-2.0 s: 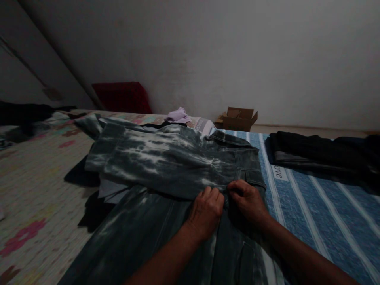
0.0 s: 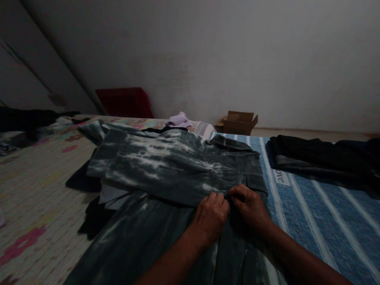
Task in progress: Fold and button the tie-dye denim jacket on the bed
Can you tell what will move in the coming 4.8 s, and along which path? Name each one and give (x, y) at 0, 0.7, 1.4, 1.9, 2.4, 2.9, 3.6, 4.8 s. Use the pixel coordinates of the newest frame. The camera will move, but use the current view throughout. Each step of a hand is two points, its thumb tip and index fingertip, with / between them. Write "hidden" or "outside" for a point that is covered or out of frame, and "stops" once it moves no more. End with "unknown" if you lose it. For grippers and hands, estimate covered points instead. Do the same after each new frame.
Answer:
right hand: (234, 197)/(228, 198) (232, 199)/(226, 200) (231, 199)/(225, 202) (230, 199)/(225, 203) (228, 199)/(223, 203) (227, 203)/(221, 206) (228, 203)/(220, 206) (226, 195)/(226, 197)

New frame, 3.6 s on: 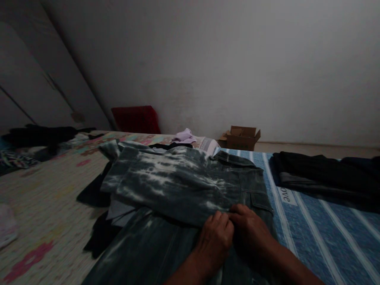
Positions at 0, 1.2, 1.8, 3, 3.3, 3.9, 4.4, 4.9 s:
right hand: (234, 223)/(226, 226) (232, 213)/(232, 216) (230, 208)/(233, 212) (232, 204)/(236, 209) (234, 205)/(235, 208) stops

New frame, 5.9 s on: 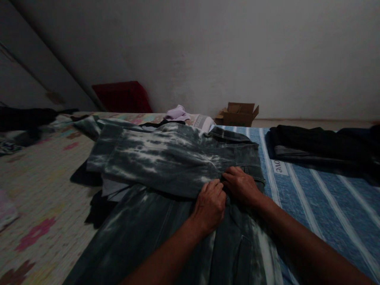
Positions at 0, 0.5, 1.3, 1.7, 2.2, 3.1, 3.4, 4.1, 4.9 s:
left hand: (222, 198)/(226, 197) (221, 201)/(225, 199) (222, 201)/(225, 197) (221, 201)/(225, 200) (218, 202)/(222, 206) (219, 199)/(222, 204) (217, 199)/(221, 205) (215, 188)/(224, 182) (217, 194)/(223, 181)
right hand: (225, 180)/(226, 184) (226, 183)/(225, 186) (223, 189)/(218, 187) (223, 190)/(218, 187) (226, 193)/(220, 197) (227, 195)/(217, 195) (227, 196)/(220, 200) (230, 198)/(222, 203) (232, 184)/(222, 185)

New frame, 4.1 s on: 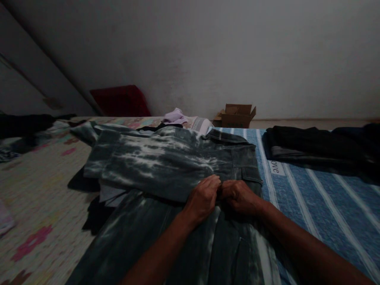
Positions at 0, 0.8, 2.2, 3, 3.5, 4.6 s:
left hand: (214, 190)/(222, 184) (215, 196)/(221, 183) (215, 199)/(216, 188) (213, 178)/(218, 176) (229, 172)/(226, 161) (225, 164)/(216, 157)
right hand: (229, 201)/(221, 206) (230, 186)/(221, 187) (218, 195)/(216, 194) (215, 209)/(220, 210) (215, 209)/(223, 214) (216, 210)/(222, 215)

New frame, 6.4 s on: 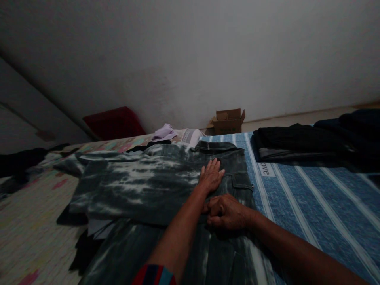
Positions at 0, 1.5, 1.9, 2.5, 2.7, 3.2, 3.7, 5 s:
green tie-dye denim jacket: (170, 209) (170, 210) (171, 211) (171, 211) (171, 211) (172, 215) (171, 223) (174, 219)
left hand: (223, 171)/(220, 163) (223, 172)/(222, 164) (221, 174)/(214, 166) (213, 174)/(208, 169) (217, 177)/(213, 169) (217, 180)/(213, 171) unknown

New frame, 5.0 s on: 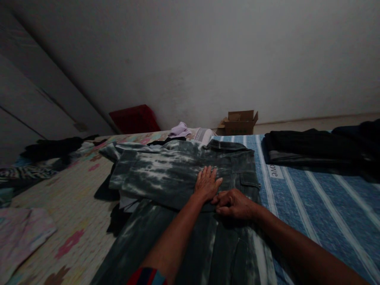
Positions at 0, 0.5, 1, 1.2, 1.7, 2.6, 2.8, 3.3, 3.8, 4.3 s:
left hand: (221, 179)/(215, 170) (232, 179)/(227, 168) (223, 180)/(213, 170) (223, 177)/(212, 170) (230, 168)/(221, 162) (221, 174)/(215, 167) (220, 177)/(214, 168) (220, 184)/(214, 174) (214, 192)/(210, 181) (214, 191)/(209, 181)

